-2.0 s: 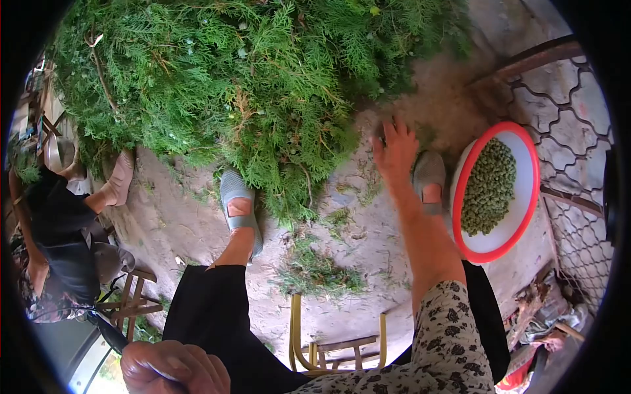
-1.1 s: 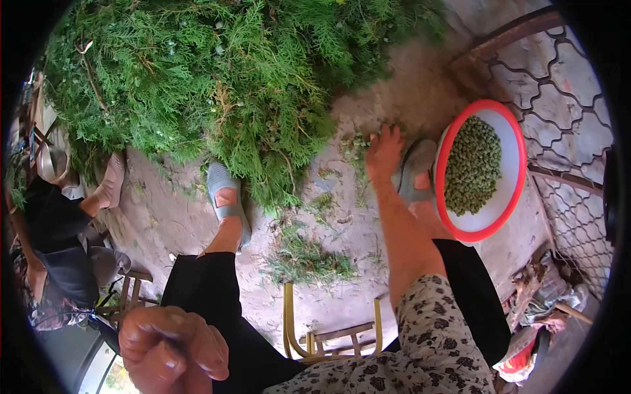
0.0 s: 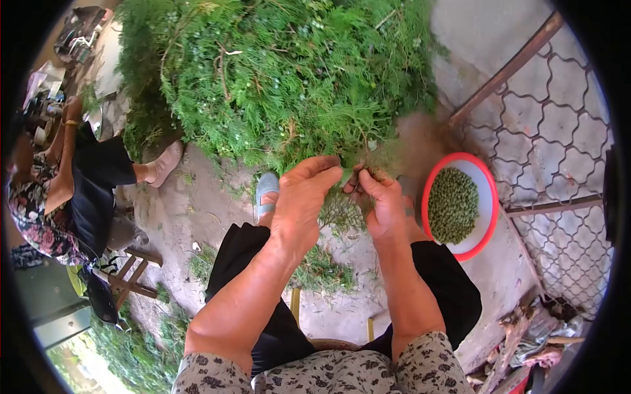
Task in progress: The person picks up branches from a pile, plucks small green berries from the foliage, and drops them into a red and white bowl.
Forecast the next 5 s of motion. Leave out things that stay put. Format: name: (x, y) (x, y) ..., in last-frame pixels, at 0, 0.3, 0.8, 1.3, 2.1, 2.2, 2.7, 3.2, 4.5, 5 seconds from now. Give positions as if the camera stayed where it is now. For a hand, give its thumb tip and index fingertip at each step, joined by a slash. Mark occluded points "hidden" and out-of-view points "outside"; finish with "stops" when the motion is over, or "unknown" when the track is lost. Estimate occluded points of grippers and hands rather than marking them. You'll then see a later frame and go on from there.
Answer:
small bunch of green cypress sprigs: (359, 187) (350, 201) (360, 223) (371, 242) hidden hidden hidden hidden hidden hidden
left hand: (337, 165)/(339, 159) (352, 178)/(351, 183) (373, 194)/(370, 192) (373, 263)/(371, 248) (347, 186)/(349, 180) (339, 178)/(340, 172) (316, 163)/(318, 162) (326, 166)/(322, 174) (325, 168)/(319, 175) (328, 172)/(321, 179)
right hand: (364, 172)/(359, 167) (350, 197)/(344, 190) (381, 181)/(378, 181) (447, 169)/(443, 163) (444, 182)/(448, 174) (404, 200)/(402, 198) (378, 188)/(383, 179) (364, 169)/(384, 160) (359, 187)/(362, 183) (378, 189)/(382, 186)

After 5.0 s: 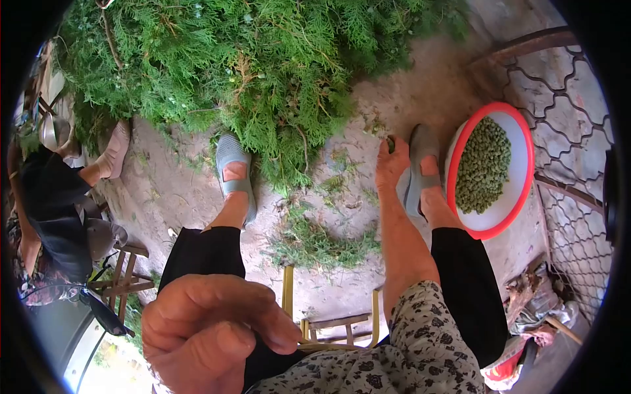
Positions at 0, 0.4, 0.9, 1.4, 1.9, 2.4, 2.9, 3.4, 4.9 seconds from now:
handful of green berries with leaf bits: (390, 145) (369, 133) (365, 132) (503, 167) (359, 154) (432, 159) (534, 283) outside outside
left hand: (238, 335)/(246, 285) (239, 338)/(248, 291) (246, 336)/(255, 288) (193, 342)/(227, 280) (153, 331)/(183, 257) (167, 346)/(199, 279) (349, 371)/(379, 327) (190, 389)/(376, 314) (135, 299)/(266, 288)
right hand: (386, 143)/(392, 139) (364, 132)/(369, 124) (359, 135)/(362, 124) (496, 154)/(499, 150) (354, 154)/(357, 145) (424, 153)/(429, 143) (558, 222)/(556, 201) outside unknown

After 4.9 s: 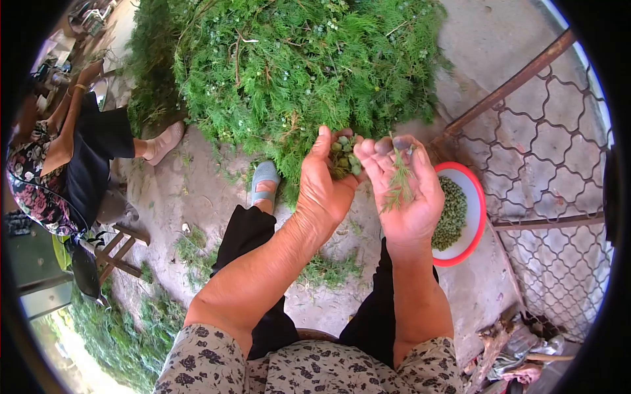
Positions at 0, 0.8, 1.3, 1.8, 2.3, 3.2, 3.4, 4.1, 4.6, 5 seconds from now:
handful of green berries with leaf bits: (344, 158) (344, 161) (346, 158) (349, 156) (348, 157) (353, 172) (353, 175) (350, 173) (361, 180) (365, 192)
left hand: (322, 126)/(348, 132) (333, 125)/(349, 135) (324, 123)/(351, 130) (325, 124)/(355, 129) (325, 125)/(356, 131) (356, 145)/(363, 140) (361, 149)/(363, 144) (358, 149)/(357, 143) (367, 151)/(373, 153) (388, 156)/(388, 179)
right hand: (426, 151)/(405, 140) (414, 151)/(398, 139) (375, 163)/(378, 145) (400, 154)/(396, 141) (375, 159)/(380, 145) (381, 158)/(384, 151) (383, 159)/(386, 152) (398, 165)/(401, 154) (397, 153)/(396, 151) (399, 163)/(391, 153)

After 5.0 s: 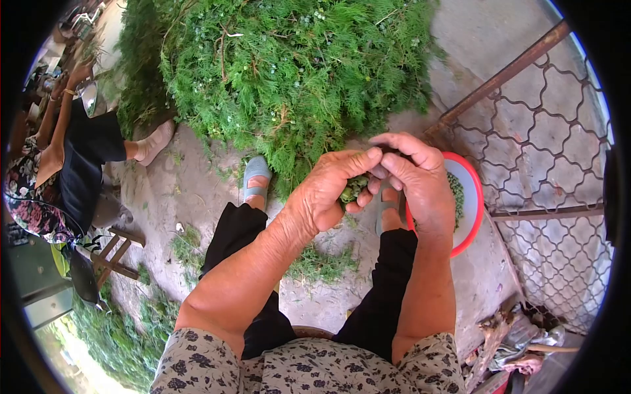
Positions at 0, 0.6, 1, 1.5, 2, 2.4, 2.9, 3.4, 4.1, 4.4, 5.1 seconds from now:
handful of green berries with leaf bits: (354, 187) (354, 192) (339, 164) (334, 158) (339, 160) (341, 161) (359, 162) (356, 165) (353, 172) (362, 174) (344, 172)
left hand: (377, 149)/(379, 173) (382, 152)/(379, 183) (321, 119)/(351, 136) (310, 121)/(345, 129) (312, 118)/(350, 130) (311, 119)/(353, 130) (338, 129)/(357, 137) (355, 142)/(359, 134) (360, 145)/(362, 146) (364, 144)/(368, 148) (343, 137)/(350, 144)
right hand: (389, 155)/(380, 144) (378, 169)/(368, 163) (419, 134)/(408, 127) (346, 169)/(349, 152) (359, 164)/(361, 157) (362, 164)/(363, 154) (388, 141)/(381, 143) (379, 149)/(377, 142) (376, 154)/(377, 148) (389, 149)/(384, 147) (394, 142)/(390, 134)

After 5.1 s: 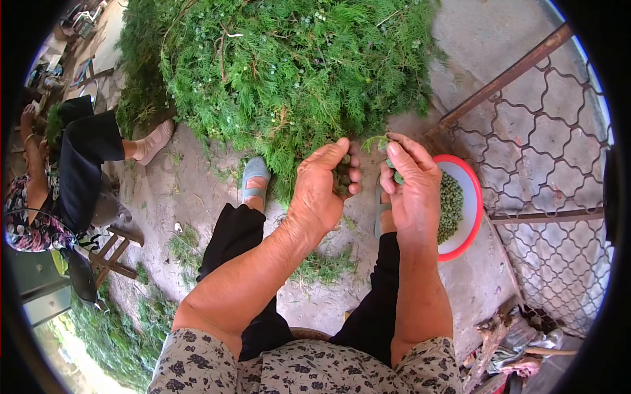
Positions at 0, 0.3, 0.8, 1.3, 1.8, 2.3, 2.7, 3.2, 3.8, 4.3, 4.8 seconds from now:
handful of green berries with leaf bits: (343, 175) (357, 183) (359, 181) (336, 156) (343, 158) (353, 166) (346, 153) (370, 184) (425, 181) hidden hidden
left hand: (342, 140)/(349, 147) (372, 155)/(374, 154) (373, 156)/(372, 156) (337, 137)/(344, 129) (330, 126)/(354, 136) (340, 130)/(363, 142) (314, 116)/(353, 127) (360, 138)/(390, 154) (329, 120)/(365, 137) (400, 211)/(398, 210) (397, 267)/(398, 257)
right hand: (394, 145)/(390, 137) (384, 150)/(381, 141) (389, 153)/(383, 152) (377, 187)/(379, 179) (351, 185)/(354, 171) (402, 158)/(399, 158) (408, 159)/(397, 161) (394, 161)/(369, 154) (445, 166)/(429, 168) (485, 202)/(503, 201) (437, 169)/(431, 167)

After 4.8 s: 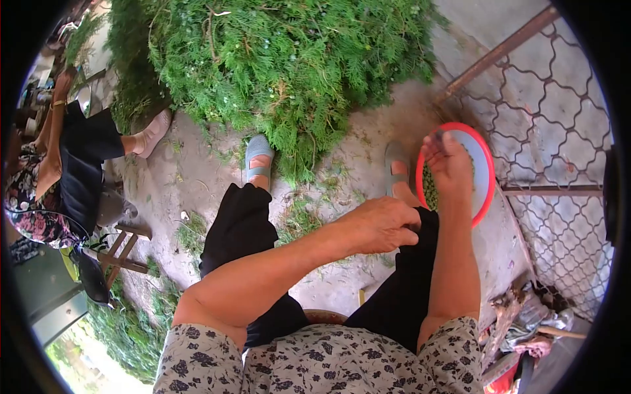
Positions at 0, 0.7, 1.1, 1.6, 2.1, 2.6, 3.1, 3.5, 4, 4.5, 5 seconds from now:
forked cypress branch with brown stem: hidden hidden hidden outside (249, 11) (247, 86) (249, 87) (180, 168) hidden hidden hidden
left hand: (412, 242)/(413, 230) (301, 132)/(277, 95) (203, 159)/(197, 120) (244, 140)/(228, 110) (263, 140)/(255, 123) (245, 116)/(252, 101) (238, 96)/(255, 97) (183, 182)/(192, 187) (157, 349)/(158, 352) (120, 310)/(118, 306) (264, 135)/(274, 130)
right hand: (448, 134)/(442, 132) (345, 112)/(342, 116) (308, 76)/(312, 59) (263, 7)/(269, 2) (283, 37)/(289, 43) (317, 148)/(318, 146) (339, 220)/(339, 215) (353, 270)/(349, 248) (347, 254)/(343, 244) (346, 245)/(343, 234) (341, 152)/(337, 149)

